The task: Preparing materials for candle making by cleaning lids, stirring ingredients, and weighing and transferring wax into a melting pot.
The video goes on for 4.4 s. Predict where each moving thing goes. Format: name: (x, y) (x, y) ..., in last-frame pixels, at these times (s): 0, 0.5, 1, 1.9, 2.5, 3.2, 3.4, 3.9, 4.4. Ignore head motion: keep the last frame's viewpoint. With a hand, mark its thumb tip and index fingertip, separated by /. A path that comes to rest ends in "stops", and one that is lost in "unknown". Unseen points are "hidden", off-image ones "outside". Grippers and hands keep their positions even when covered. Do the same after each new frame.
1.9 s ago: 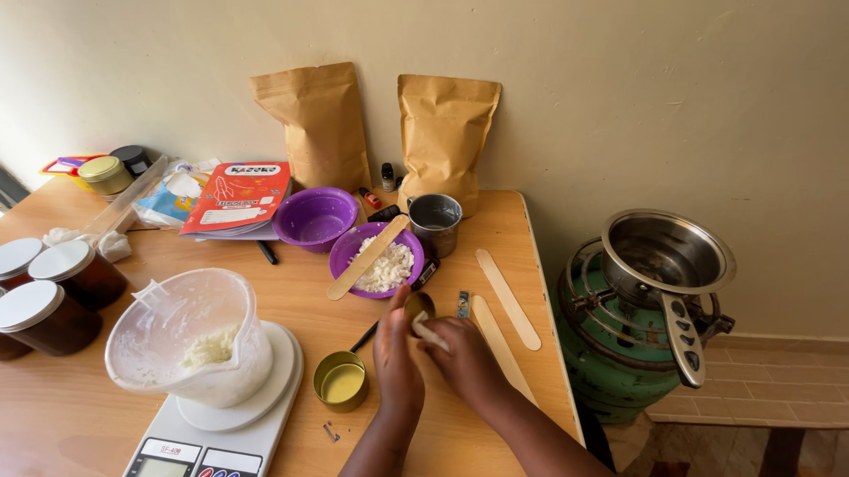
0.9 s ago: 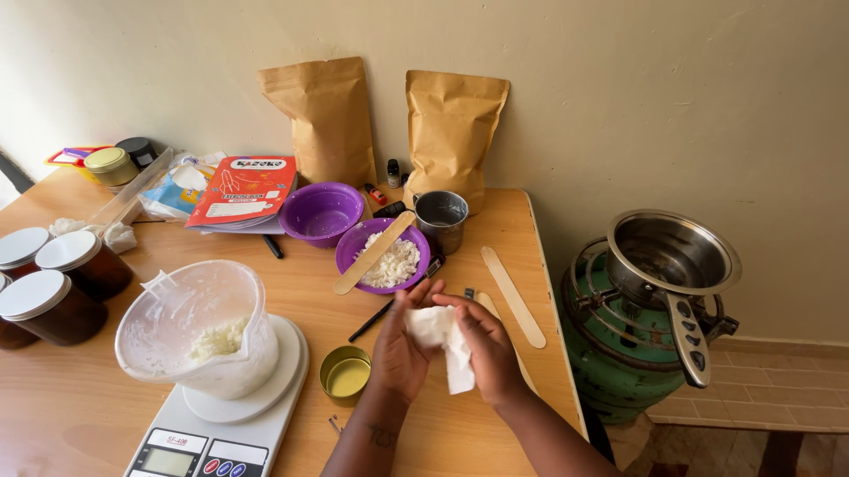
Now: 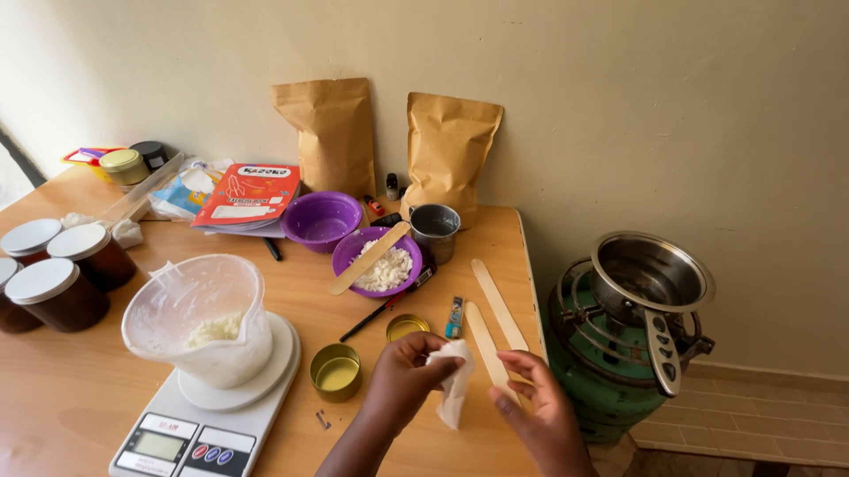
white wipe: (452, 376) (482, 421) (488, 391) (460, 427) (463, 448) (411, 420) (361, 431) (346, 431) (343, 427)
left hand: (459, 362)/(450, 354) (492, 430)/(470, 380) (453, 391)/(451, 379) (452, 451)/(459, 403) (466, 434)/(456, 402) (486, 474)/(462, 405) (442, 462)/(414, 401) (376, 441)/(340, 404) (361, 442)/(345, 425)
right hand: (493, 393)/(499, 355) (495, 408)/(489, 401) (541, 375)/(540, 370) (484, 453)/(465, 427) (473, 447)/(476, 415) (491, 448)/(493, 420) (487, 454)/(485, 431) (491, 431)/(499, 406) (512, 366)/(526, 354)

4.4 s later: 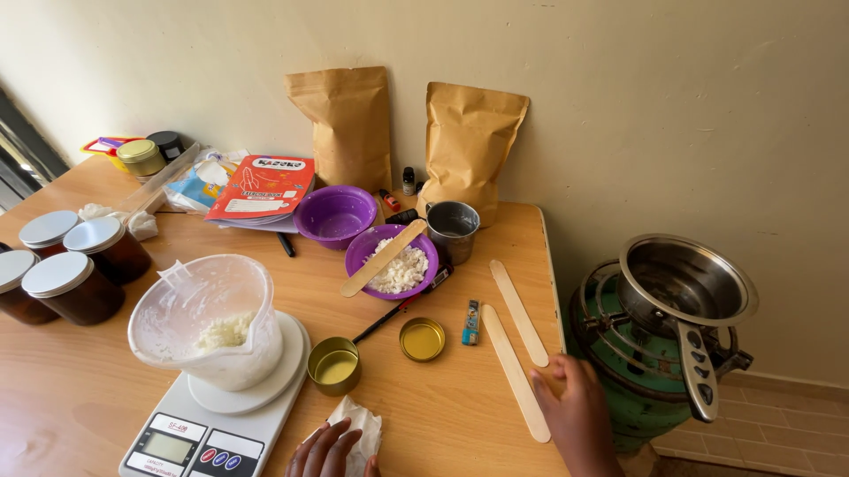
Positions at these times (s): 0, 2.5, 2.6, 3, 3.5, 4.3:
white wipe: (354, 431) (327, 446) stops
gold tin lid: (422, 339) (417, 336) (423, 347) (440, 338) hidden hidden
gold candle tin: (334, 364) (334, 364) (334, 364) (344, 355) (421, 344) (430, 345)
right hand: (531, 376)/(547, 364) (412, 360)/(435, 312) (413, 369)/(433, 318) (430, 365)/(451, 313) (430, 386)/(439, 313) (426, 380)/(439, 309)

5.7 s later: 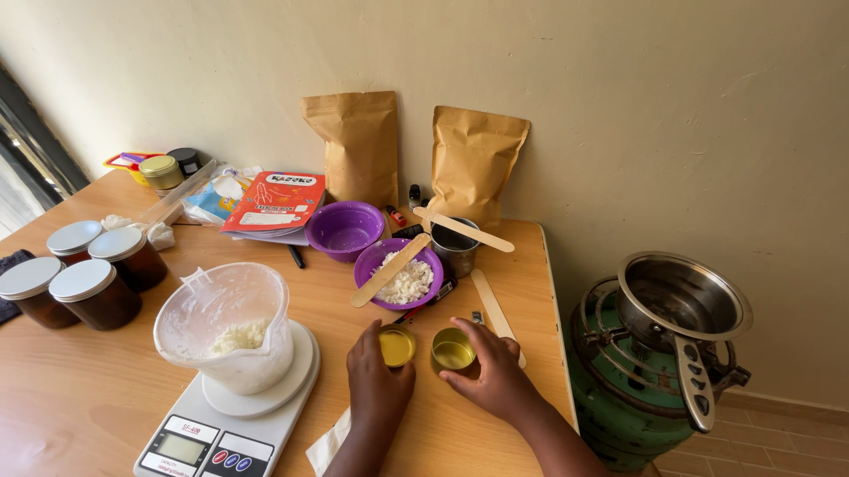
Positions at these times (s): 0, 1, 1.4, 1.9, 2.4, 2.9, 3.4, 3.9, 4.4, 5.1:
white wipe: (329, 445) (329, 445) (329, 445) (329, 445) (329, 445) (329, 445) (329, 445) (337, 464) (392, 375) (349, 315)
gold tin lid: (394, 346) (394, 335) (410, 331) (419, 332) (439, 328) (452, 314) stops
gold candle tin: (452, 351) (459, 325) (456, 319) (461, 325) (483, 321) (493, 309) stops
white digital kitchen scale: (232, 413) (232, 413) (232, 413) (232, 413) (232, 413) (232, 413) (232, 413) (244, 416) (244, 419) (250, 424)
left hand: (408, 363)/(382, 320) (402, 358)/(399, 355) (405, 361)/(412, 348) (416, 365)/(421, 350) (438, 362)/(442, 353) (466, 354)/(456, 325) (200, 435)/(201, 422) (209, 392)/(201, 380) (224, 431)/(213, 405) (227, 438)/(218, 397)
right hand: (443, 375)/(453, 321) (465, 348)/(467, 351) (464, 346)/(467, 333) (461, 347)/(458, 337) (479, 340)/(478, 329) (489, 332)/(490, 316) (506, 329)/(510, 316) outside/(336, 455) (400, 388)/(409, 391) (323, 399)/(326, 364)

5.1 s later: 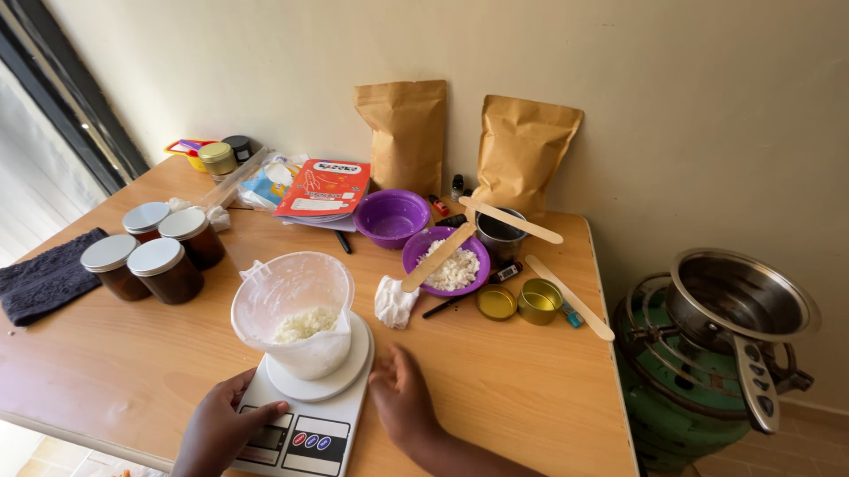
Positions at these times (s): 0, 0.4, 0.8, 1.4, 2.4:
white digital kitchen scale: (302, 397) (377, 452) (482, 444) (519, 409) (500, 406)
clear plastic jug of wax flakes: (296, 315) (372, 362) (506, 364) (540, 327) (514, 325)
left hand: (285, 409)/(274, 371) (355, 467)/(326, 424) (471, 466)/(430, 419) (475, 407)/(463, 386) (458, 406)/(440, 376)
right hand: (372, 378)/(373, 345) (436, 449)/(444, 396) (532, 441)/(543, 401) (555, 440)/(579, 397) (546, 445)/(568, 400)

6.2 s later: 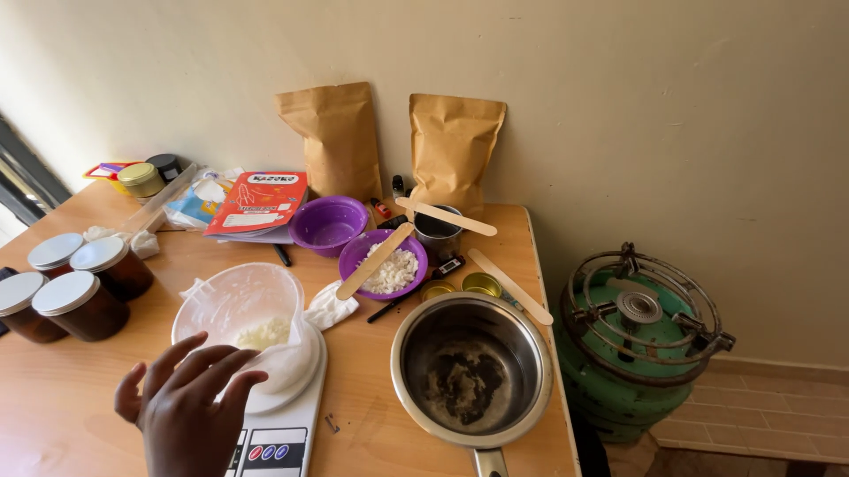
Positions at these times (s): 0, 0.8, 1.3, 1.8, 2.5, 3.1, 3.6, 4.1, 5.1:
wooden stirring stick: (511, 286) (511, 286) (511, 286) (511, 286) (510, 291) (548, 352) (554, 360) (558, 343) (556, 346)
clear plastic jug of wax flakes: (247, 325) (465, 328) (449, 345) (447, 348) (454, 342) (463, 351) (455, 332) (455, 345) (459, 361)
left hand: (254, 358)/(251, 356) (467, 375)/(474, 365) (385, 306)/(384, 281) (378, 310)/(398, 309) (368, 310)/(386, 321) (382, 316)/(400, 332) (370, 312)/(380, 343) (386, 326)/(381, 354) (391, 331)/(389, 357)

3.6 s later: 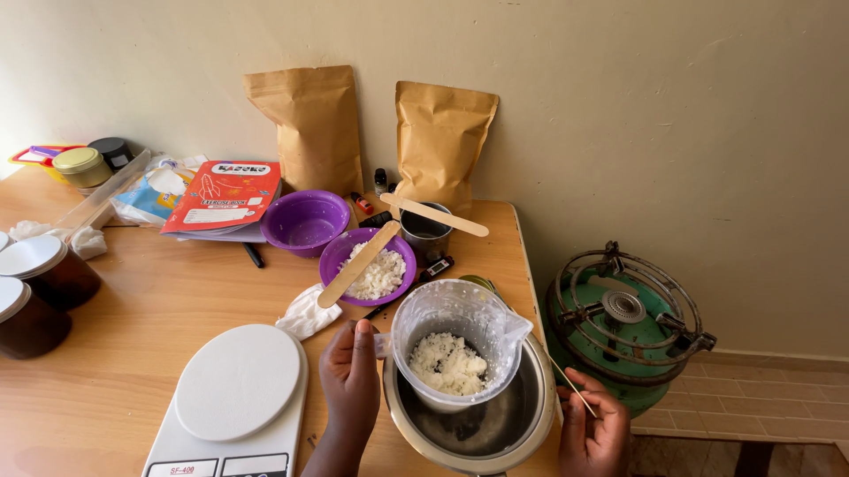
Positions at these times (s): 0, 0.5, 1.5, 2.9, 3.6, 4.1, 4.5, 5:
wooden stirring stick: (562, 374) (569, 358) (566, 360) (625, 444) (578, 429) (549, 420) (526, 423) (632, 449)
clear plastic jug of wax flakes: (456, 344) (458, 360) (465, 379) (469, 389) (474, 392) stops
left hand: (363, 324)/(373, 357) (381, 339)/(375, 370) (390, 348)/(385, 375) (402, 359)/(389, 387) stops
right hand: (577, 401)/(583, 398) (574, 400)/(587, 399) (573, 399)/(586, 393) outside/(763, 455) (651, 423)/(646, 375) (616, 409)/(616, 374) (573, 431)/(578, 392) (688, 476)/(693, 389)

